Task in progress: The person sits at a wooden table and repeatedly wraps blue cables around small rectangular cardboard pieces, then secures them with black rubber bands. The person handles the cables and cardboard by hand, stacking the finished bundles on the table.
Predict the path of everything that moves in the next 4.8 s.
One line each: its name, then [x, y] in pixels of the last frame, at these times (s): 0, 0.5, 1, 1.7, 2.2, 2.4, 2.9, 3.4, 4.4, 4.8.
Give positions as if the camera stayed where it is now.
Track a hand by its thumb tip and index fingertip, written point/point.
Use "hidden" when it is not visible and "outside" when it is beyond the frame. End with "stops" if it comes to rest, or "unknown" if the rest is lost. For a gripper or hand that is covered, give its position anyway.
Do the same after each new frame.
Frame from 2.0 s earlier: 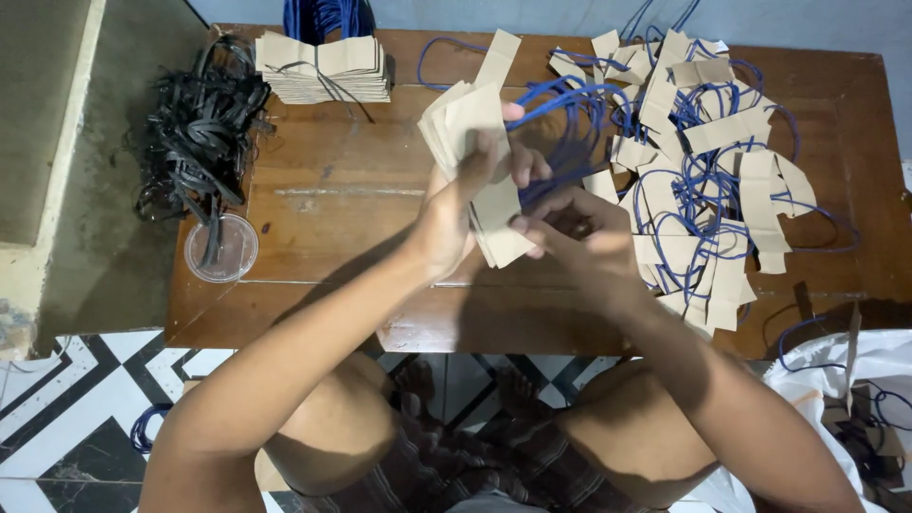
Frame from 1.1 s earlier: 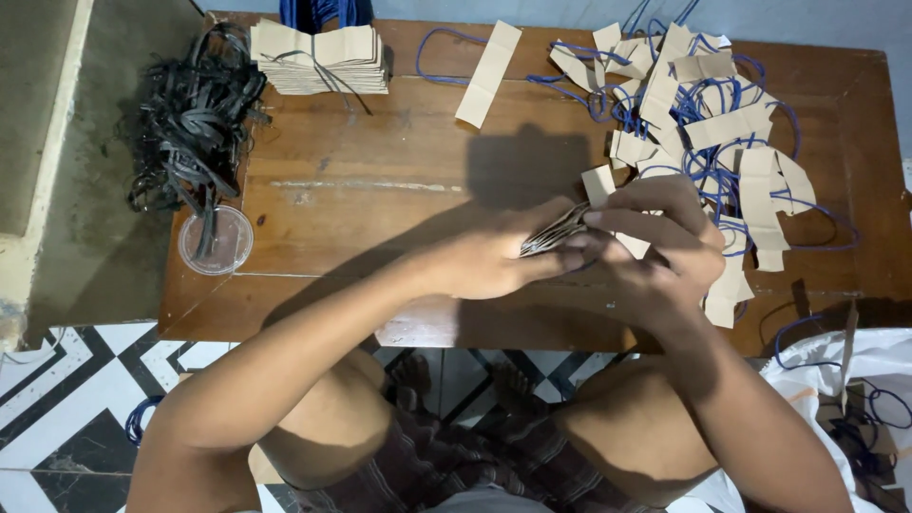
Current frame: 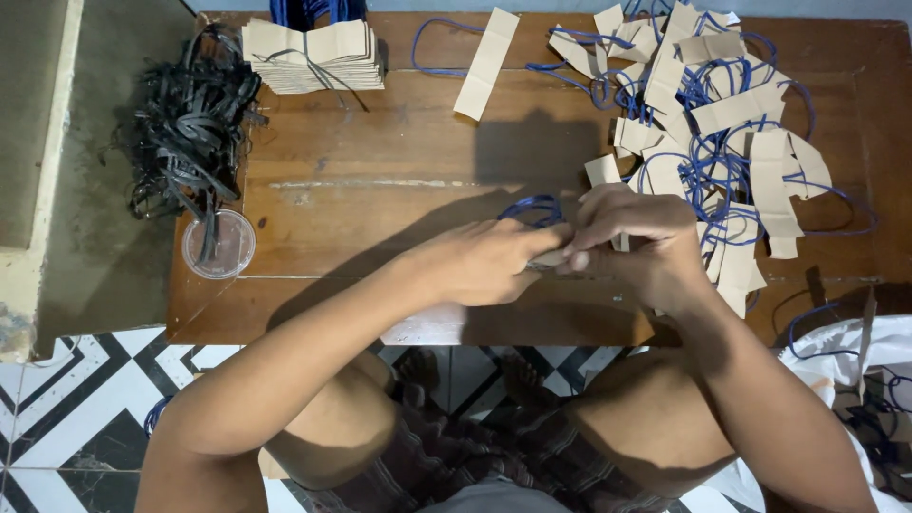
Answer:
stack of cardboard strips with blue cord loops: [550, 254] [468, 201] [463, 191] [457, 162] [474, 178] [474, 175] [467, 173] [473, 188] [510, 246] [538, 186]
cardboard strip with blue cord loop: hidden hidden hidden [604, 104] [555, 155] [532, 161] [481, 199] [480, 190] hidden hidden
left hand: [542, 272]/[550, 257] [498, 174]/[502, 183] [477, 123]/[506, 159] [460, 104]/[482, 124] [526, 156]/[508, 136] [518, 126]/[513, 113] [502, 142]/[529, 107] [426, 122]/[527, 135] [544, 158]/[537, 265] [578, 221]/[566, 162]
right hand: [559, 257]/[567, 248] [674, 165]/[673, 141] [686, 201]/[673, 193] [776, 97]/[777, 105] [697, 130]/[687, 124] [656, 140]/[644, 135] [593, 173]/[604, 177] [604, 174]/[620, 177] [599, 192]/[583, 178] [565, 228]/[616, 130]

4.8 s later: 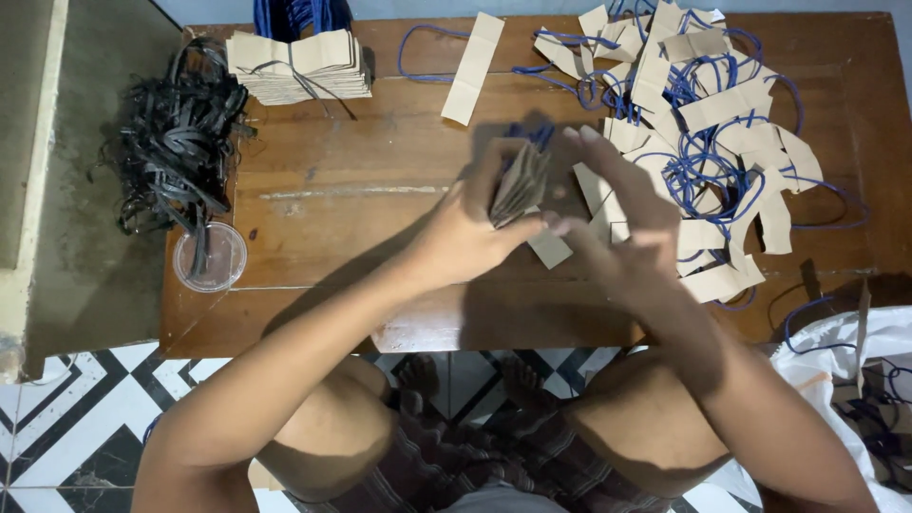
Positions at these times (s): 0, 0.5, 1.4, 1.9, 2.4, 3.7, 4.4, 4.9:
stack of cardboard strips with blue cord loops: [519, 185] [541, 213] [439, 186] [494, 196] [504, 270] [489, 276] [460, 285] [459, 285]
left hand: [561, 219]/[545, 160] [548, 242]/[546, 155] [440, 133]/[483, 88] [513, 146]/[533, 146] [554, 265]/[506, 100] [538, 155]/[519, 112] [519, 120]/[506, 121] [516, 145]/[509, 120]
right hand: [547, 226]/[591, 127] [521, 247]/[548, 195] [567, 173]/[571, 119] [692, 166]/[629, 206] [503, 270]/[512, 291] [521, 330]/[519, 342] [491, 333]/[495, 360] [499, 324]/[497, 355]

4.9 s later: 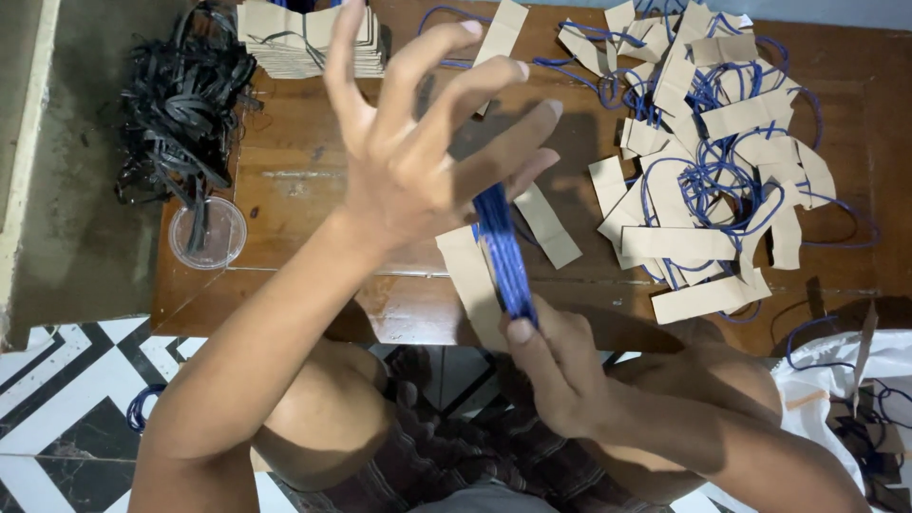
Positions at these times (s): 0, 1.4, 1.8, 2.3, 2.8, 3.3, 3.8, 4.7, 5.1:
stack of cardboard strips with blue cord loops: [482, 282] [601, 311] [614, 318] [534, 174] [563, 208] [565, 211] [564, 203] [567, 201] [430, 135]
left hand: [557, 139]/[552, 112] [631, 381]/[671, 285] [625, 352]/[666, 298] [559, 209]/[536, 140] [587, 242]/[580, 157] [587, 242]/[597, 155] [576, 222]/[584, 156] [546, 222]/[573, 182] [441, 88]/[451, 57]
right hand: [519, 325]/[512, 356] [624, 141]/[633, 150] [667, 111]/[650, 126] [562, 224]/[611, 136] [553, 215]/[575, 157] [560, 216]/[585, 163] [547, 223]/[591, 139] [558, 209]/[578, 146] [545, 212]/[559, 179]

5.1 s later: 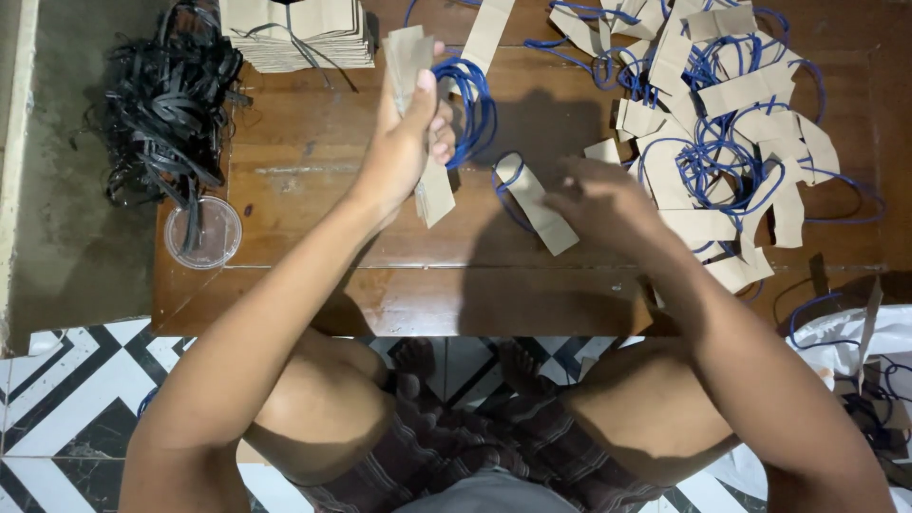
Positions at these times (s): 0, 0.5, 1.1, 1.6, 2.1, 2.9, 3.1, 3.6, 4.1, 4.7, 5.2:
stack of cardboard strips with blue cord loops: [420, 125] [410, 123] [422, 144] [457, 159] [412, 124] [428, 167] [434, 155] [454, 180] [470, 213] [480, 213] [482, 212]
cardboard strip with blue cord loop: [536, 204] [520, 190] [507, 137] [481, 168] [443, 133] [375, 158] hidden hidden hidden hidden hidden
left hand: [429, 76]/[439, 43] [423, 73]/[431, 40] [481, 136]/[440, 83] [519, 159]/[482, 100] [469, 111]/[390, 39] [468, 136]/[489, 128] [478, 136]/[487, 123] [485, 161]/[487, 172] [502, 218]/[513, 217] [495, 210]/[537, 203] [444, 143]/[533, 191]
right hand: [543, 200]/[556, 165] [499, 234]/[516, 202] [572, 151]/[570, 148] [557, 170]/[542, 182] [605, 135]/[581, 106] [594, 137]/[577, 142] [623, 109]/[605, 107] [523, 185]/[572, 93] [543, 180]/[530, 157] [563, 196]/[558, 189] [543, 197]/[544, 159]

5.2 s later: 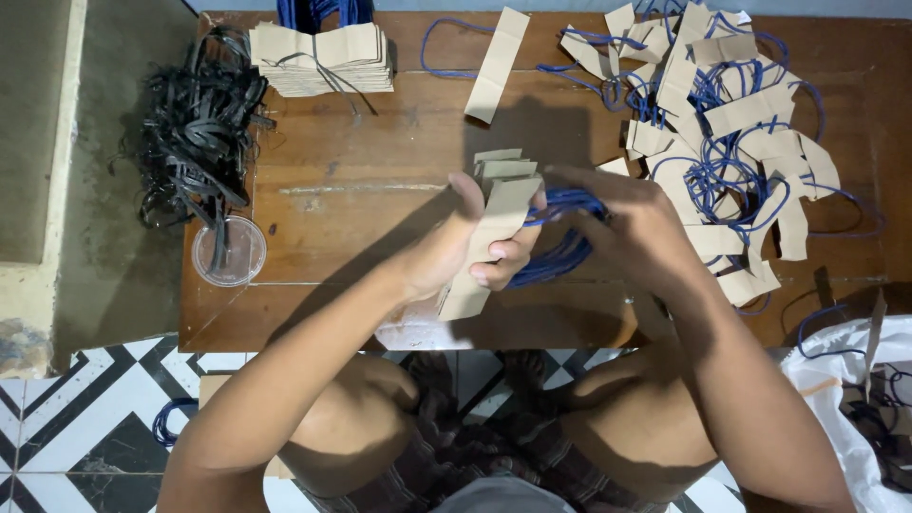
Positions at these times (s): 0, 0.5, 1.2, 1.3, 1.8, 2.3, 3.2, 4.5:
stack of cardboard strips with blue cord loops: [492, 232] [530, 220] [531, 231] [534, 234] [475, 227] [487, 240] [446, 192] [464, 200]
left hand: [455, 166]/[543, 213] [563, 301]/[532, 174] [550, 262]/[557, 161] [545, 254]/[558, 159] [505, 224]/[540, 153] [497, 218]/[511, 214] [475, 158]/[492, 153] [470, 157]/[486, 143]
right hand: [552, 217]/[552, 180] [531, 255]/[558, 184] [523, 256]/[534, 195] [523, 258]/[535, 204] [539, 207]/[558, 153] [523, 217]/[525, 191] [600, 161]/[595, 156] [623, 164]/[635, 153]

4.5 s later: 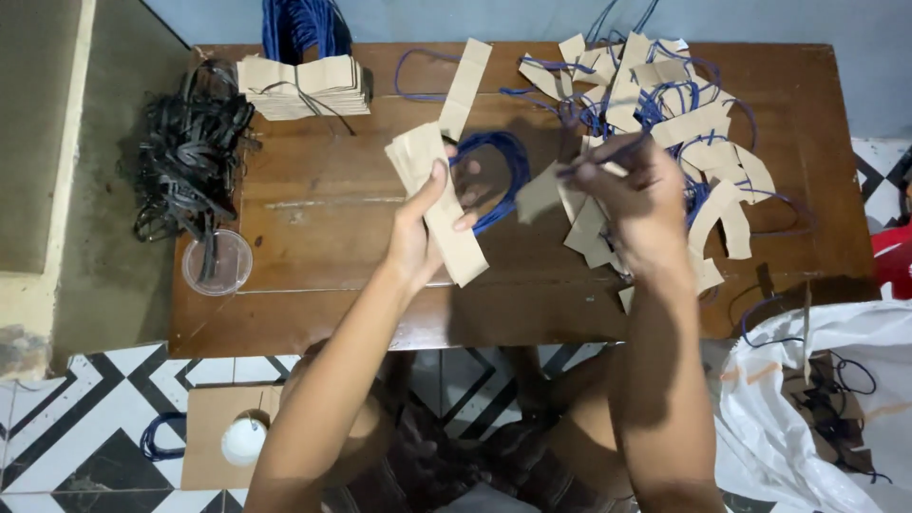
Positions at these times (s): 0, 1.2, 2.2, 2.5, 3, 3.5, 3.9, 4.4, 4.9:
stack of cardboard strips with blue cord loops: [437, 202] [439, 234] [470, 259] [485, 263] [475, 228] [489, 244] [491, 246] [498, 275] [446, 226]
cardboard strip with blue cord loop: [544, 192] [443, 234] hidden hidden hidden hidden hidden hidden hidden
left hand: [440, 162]/[456, 150] [468, 220]/[474, 203] [481, 236]/[503, 229] [512, 261]/[515, 267] [499, 243]/[475, 194] [509, 263]/[484, 207] [503, 285]/[500, 200] [526, 280]/[520, 202] [435, 184]/[464, 187]
right hand: [577, 165]/[587, 154] [498, 222]/[531, 167] [501, 199]/[518, 193] [505, 188]/[516, 189] [502, 256]/[531, 173] [474, 281]/[489, 234] [482, 279]/[487, 230] [507, 272]/[507, 253] [487, 254]/[503, 204]

